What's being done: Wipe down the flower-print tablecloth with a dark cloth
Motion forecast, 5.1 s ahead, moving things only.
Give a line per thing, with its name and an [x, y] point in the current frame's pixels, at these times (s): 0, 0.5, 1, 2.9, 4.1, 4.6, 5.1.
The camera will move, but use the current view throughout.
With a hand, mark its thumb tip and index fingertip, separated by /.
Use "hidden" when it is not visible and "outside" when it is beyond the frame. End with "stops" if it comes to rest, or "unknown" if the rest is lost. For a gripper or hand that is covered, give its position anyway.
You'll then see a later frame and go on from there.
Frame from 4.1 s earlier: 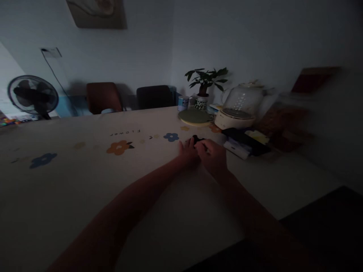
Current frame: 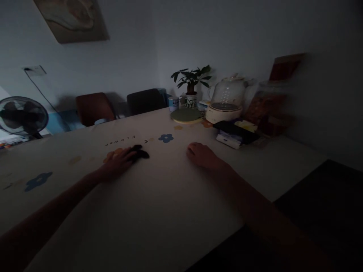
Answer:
dark wiping cloth: [138, 153] hidden hidden [74, 165] [37, 227] [58, 160] [15, 190]
right hand: [188, 151]/[189, 154] [189, 151]/[189, 153] [188, 149]/[189, 152] [189, 149]/[190, 151] [30, 235]/[24, 228] [47, 165]/[53, 161] outside/[5, 195]

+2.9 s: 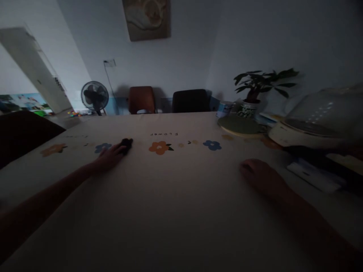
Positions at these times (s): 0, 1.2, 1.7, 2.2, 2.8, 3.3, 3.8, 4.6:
dark wiping cloth: [125, 145] [98, 185] [114, 136] [88, 150] [69, 224] [133, 209] [178, 198] [101, 159]
left hand: [120, 156]/[123, 158] [28, 235]/[41, 214] unknown
right hand: [241, 167]/[240, 170] [95, 189]/[91, 181] [107, 138]/[111, 136] [78, 156]/[82, 151] [57, 254]/[52, 235] unknown

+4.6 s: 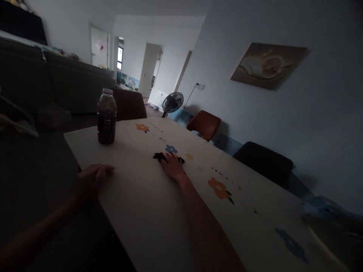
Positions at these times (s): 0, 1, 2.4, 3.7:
dark wiping cloth: [167, 158] [178, 192] [150, 127] [137, 132]
left hand: [104, 166]/[112, 169] [89, 129]/[87, 131] stops
right hand: [161, 160]/[162, 154] [177, 202]/[171, 187] [147, 129]/[148, 128] [130, 134]/[132, 130]

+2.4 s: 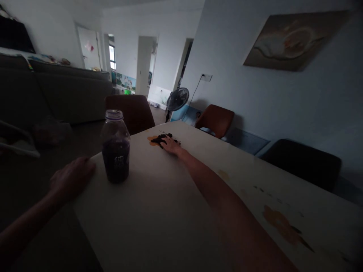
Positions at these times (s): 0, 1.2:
dark wiping cloth: [163, 140] [151, 151]
right hand: [161, 143]/[161, 140] [144, 156]/[143, 149]

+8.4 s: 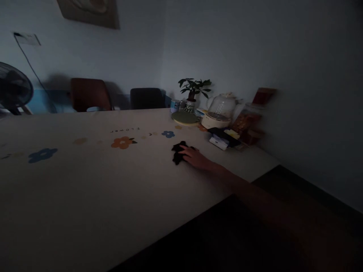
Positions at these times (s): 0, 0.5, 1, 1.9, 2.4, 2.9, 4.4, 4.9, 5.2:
dark wiping cloth: [180, 152] [115, 203] [118, 199] [215, 183] [150, 188] [70, 195] [92, 158] [123, 148] [135, 143]
right hand: [183, 156]/[177, 154] [126, 199]/[114, 193] [201, 133]/[198, 143] [210, 131]/[207, 142] [207, 134]/[203, 146] [205, 136]/[202, 146] [206, 139]/[203, 147] [205, 139]/[202, 148] [203, 139]/[202, 148]

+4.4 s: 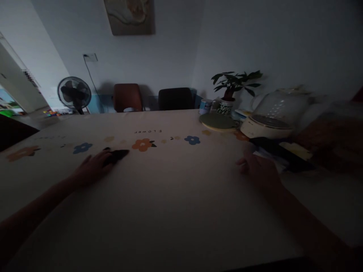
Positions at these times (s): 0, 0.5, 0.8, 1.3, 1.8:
dark wiping cloth: [113, 156] [141, 150] [154, 147] [176, 142] [201, 144]

